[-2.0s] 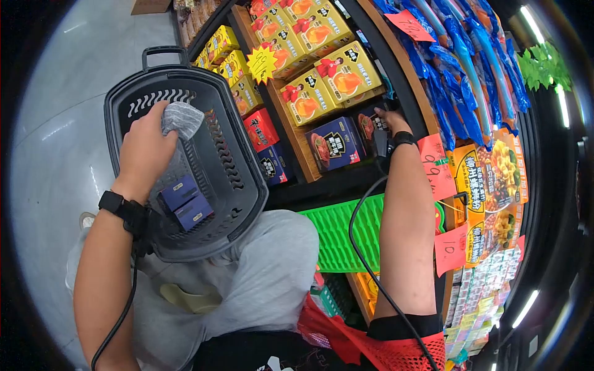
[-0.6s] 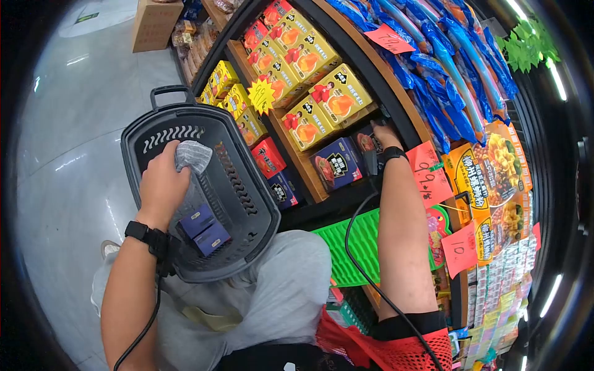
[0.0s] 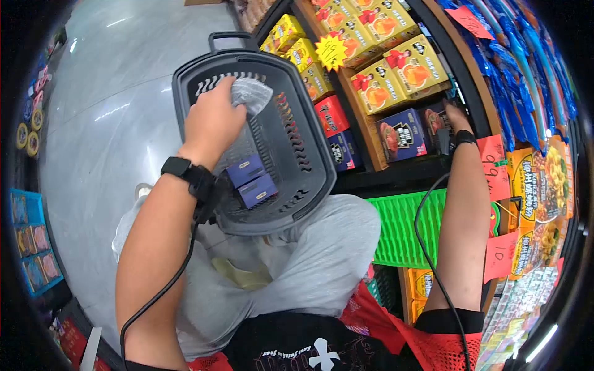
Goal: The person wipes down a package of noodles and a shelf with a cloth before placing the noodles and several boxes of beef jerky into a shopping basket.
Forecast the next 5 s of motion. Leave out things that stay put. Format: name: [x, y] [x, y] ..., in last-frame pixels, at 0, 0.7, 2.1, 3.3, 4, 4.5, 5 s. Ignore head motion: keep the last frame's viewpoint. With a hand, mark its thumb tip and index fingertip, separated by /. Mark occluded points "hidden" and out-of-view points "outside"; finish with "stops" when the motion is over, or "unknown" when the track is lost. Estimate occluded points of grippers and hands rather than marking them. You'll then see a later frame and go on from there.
grey cloth: [251, 95] [262, 98] [259, 100] [260, 104] [260, 105] [262, 105] [248, 100]
left hand: [239, 106]/[229, 81] [251, 108]/[245, 83] [245, 112]/[238, 87] [245, 115]/[240, 91] [246, 117]/[242, 91] [248, 115]/[243, 89] [235, 110]/[229, 90]
right hand: [441, 97]/[447, 101] [435, 105]/[450, 106] [439, 105]/[457, 95] [396, 145]/[394, 131] [390, 147]/[392, 126] [277, 171]/[280, 165] [230, 188]/[235, 157]

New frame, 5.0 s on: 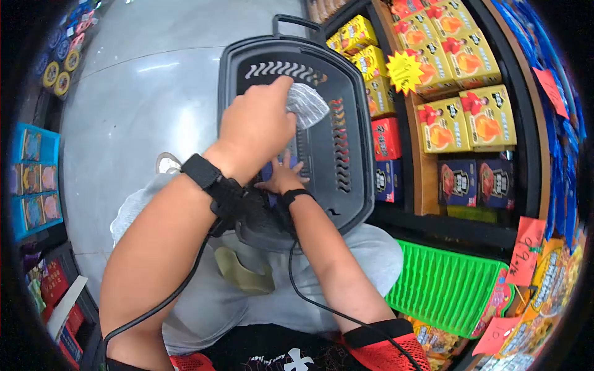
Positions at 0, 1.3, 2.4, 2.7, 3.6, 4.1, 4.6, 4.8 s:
grey cloth: [305, 105] [335, 125] [332, 124] [334, 123] [309, 117] [302, 110] [323, 130] [324, 132]
dark blue beef jerky box: [273, 171] [450, 189] stops
dark blue beef jerky box: [287, 202] [287, 202] [287, 202] [287, 202] [273, 194] [388, 173] [513, 198] [513, 196]
left hand: [287, 113]/[285, 86] [315, 135]/[317, 100] [310, 133]/[315, 101] [308, 131]/[316, 101] [286, 125]/[289, 98] [280, 119]/[281, 87] [300, 137]/[306, 107] [302, 141]/[308, 107]
right hand: [258, 187]/[271, 155] [452, 183]/[467, 172] [456, 172]/[472, 178] [454, 155]/[464, 153] [284, 202]/[273, 177] [396, 183]/[429, 133] [501, 196]/[531, 177] [505, 194]/[535, 177]

